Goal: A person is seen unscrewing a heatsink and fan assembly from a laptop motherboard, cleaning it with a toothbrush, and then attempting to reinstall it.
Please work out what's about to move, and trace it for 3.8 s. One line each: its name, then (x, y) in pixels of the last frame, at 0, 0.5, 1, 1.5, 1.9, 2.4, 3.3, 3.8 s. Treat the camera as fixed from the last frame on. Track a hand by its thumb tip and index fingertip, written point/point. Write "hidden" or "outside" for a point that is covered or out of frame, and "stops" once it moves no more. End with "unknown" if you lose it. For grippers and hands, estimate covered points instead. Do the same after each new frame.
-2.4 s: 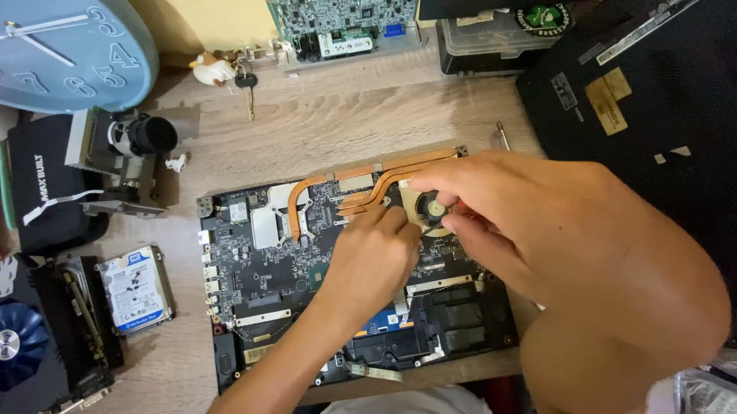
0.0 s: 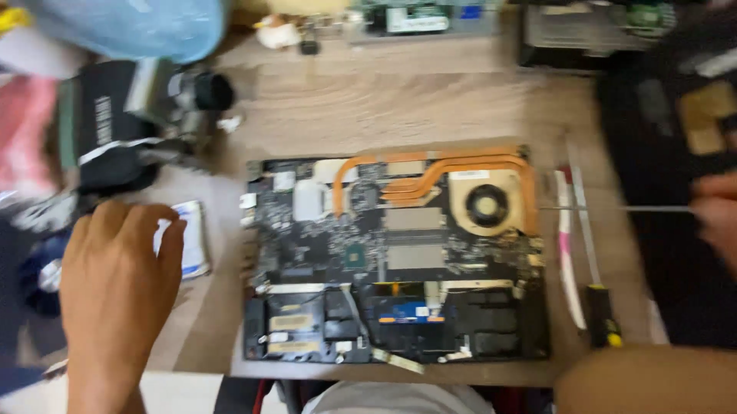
red-handled screwdriver: (656, 208) (653, 231) (644, 227) (624, 239) (614, 227) (640, 221) (636, 218) (631, 218)
left hand: (172, 222)/(167, 220) (323, 235)/(311, 217) (360, 229)/(344, 213) (527, 245)/(570, 207) (580, 235)/(576, 240) (604, 239)/(580, 235) (600, 235)/(608, 225) (591, 240)/(577, 241)
right hand: (703, 206)/(695, 191) (651, 228)/(649, 181) (634, 229)/(612, 179) (611, 246)/(596, 210) (605, 229)/(598, 222) (650, 218)/(650, 194) (654, 215)/(607, 162) (604, 208)/(610, 135)

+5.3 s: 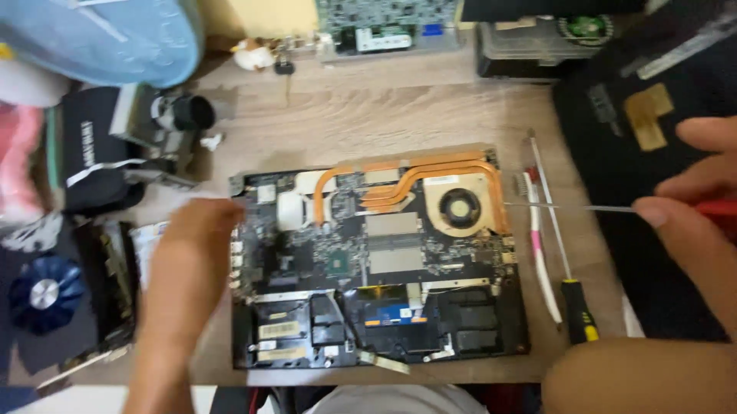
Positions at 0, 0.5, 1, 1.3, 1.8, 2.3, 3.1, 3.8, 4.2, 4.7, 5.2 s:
red-handled screwdriver: (639, 209) (597, 170) (566, 141) (487, 151) (462, 161) (443, 164) (439, 137) (464, 118) (468, 119) (455, 135) (452, 145)
left hand: (239, 222)/(246, 217) (148, 261)/(153, 250) (236, 229)/(231, 209) (385, 210)/(391, 171) (396, 214)/(399, 178) (396, 204)/(411, 160) (452, 164)/(446, 163) (436, 154)/(452, 152) (441, 158)/(438, 161) (454, 168)/(449, 160) (458, 170)/(440, 183)

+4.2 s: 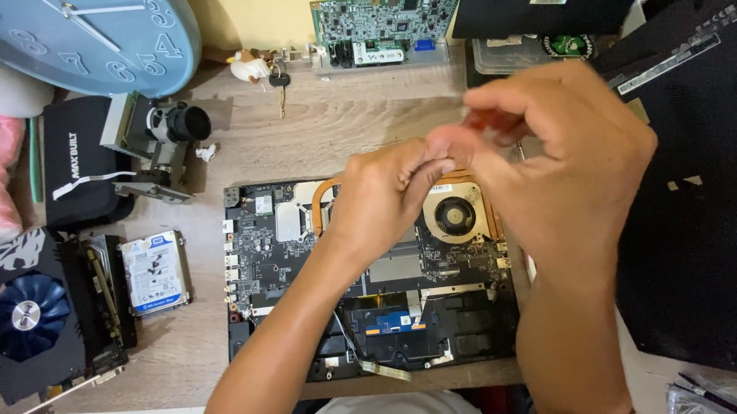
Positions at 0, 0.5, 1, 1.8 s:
red-handled screwdriver: (472, 124) (460, 140) (458, 149) (477, 135)
left hand: (443, 162)/(441, 165) (456, 172)/(451, 164) (460, 173)/(443, 185) (457, 174)/(462, 167)
right hand: (426, 126)/(464, 97) (464, 130)/(466, 120) (462, 149)/(470, 104) (465, 121)/(462, 107)

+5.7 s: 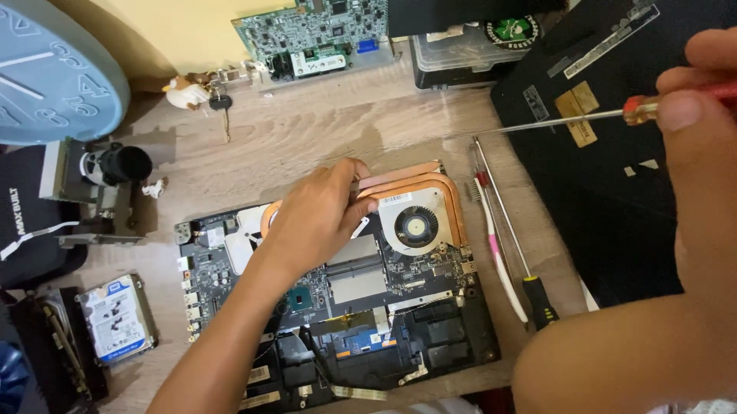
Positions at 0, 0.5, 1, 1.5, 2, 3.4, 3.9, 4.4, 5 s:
red-handled screwdriver: hidden hidden (641, 128) (574, 265) (542, 243) stops
copper heatsink and fan assembly: (363, 198) (358, 192) (365, 188) (365, 188) (366, 191) (345, 162) (320, 123) (333, 127) (327, 126)
left hand: (370, 206)/(362, 181) (371, 178)/(372, 173) (381, 173)/(379, 157) (376, 167)/(381, 152) (375, 170)/(380, 167) (362, 140)/(380, 127) (331, 89)/(341, 87) (343, 98)/(345, 99) (259, 256)/(263, 223)

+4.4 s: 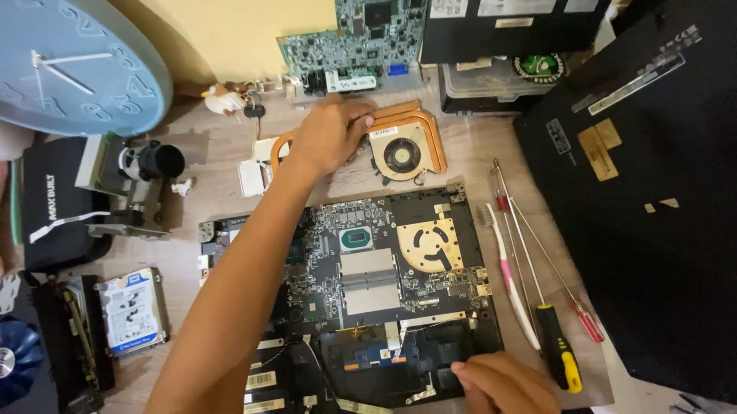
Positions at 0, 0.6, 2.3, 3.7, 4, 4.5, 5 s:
opened laptop with exposed motherboard: (348, 301) (348, 301) (348, 301) (336, 300) (371, 300) (360, 303) (346, 300)
left hand: (371, 118)/(373, 119) (289, 259)/(294, 228) (387, 324)/(385, 289) (496, 233)/(487, 199) (563, 275)/(500, 194) (505, 283)/(493, 193) (502, 278)/(485, 190)
right hand: (457, 398)/(449, 360) (495, 366)/(488, 355) (469, 404)/(463, 380) (448, 374)/(441, 342) (491, 406)/(472, 335) (493, 410)/(469, 338) (469, 386)/(464, 341)

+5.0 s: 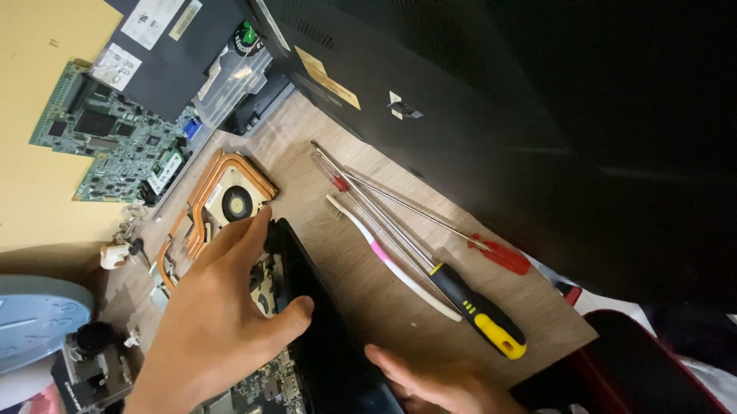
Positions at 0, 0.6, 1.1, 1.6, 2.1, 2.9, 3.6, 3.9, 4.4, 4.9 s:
red-handled screwdriver: (443, 227) (443, 227) (443, 227) (443, 227) (443, 227) (443, 227) (443, 227) (440, 223) (475, 199) (305, 228)
opened laptop with exposed motherboard: (265, 366) (266, 357) (280, 360) stops
left hand: (307, 299)/(265, 210) (327, 282)/(280, 211) (341, 267)/(283, 222) outside outside/(314, 404) outside/(319, 408) outside outside outside outside
right hand: (398, 397)/(373, 351) outside/(375, 341) (417, 380)/(392, 331) (383, 386)/(367, 326) (341, 381)/(314, 335) (395, 284)/(391, 253) (398, 249)/(400, 224) (435, 272)/(447, 256) (487, 251)/(445, 237) (269, 324)/(237, 289)

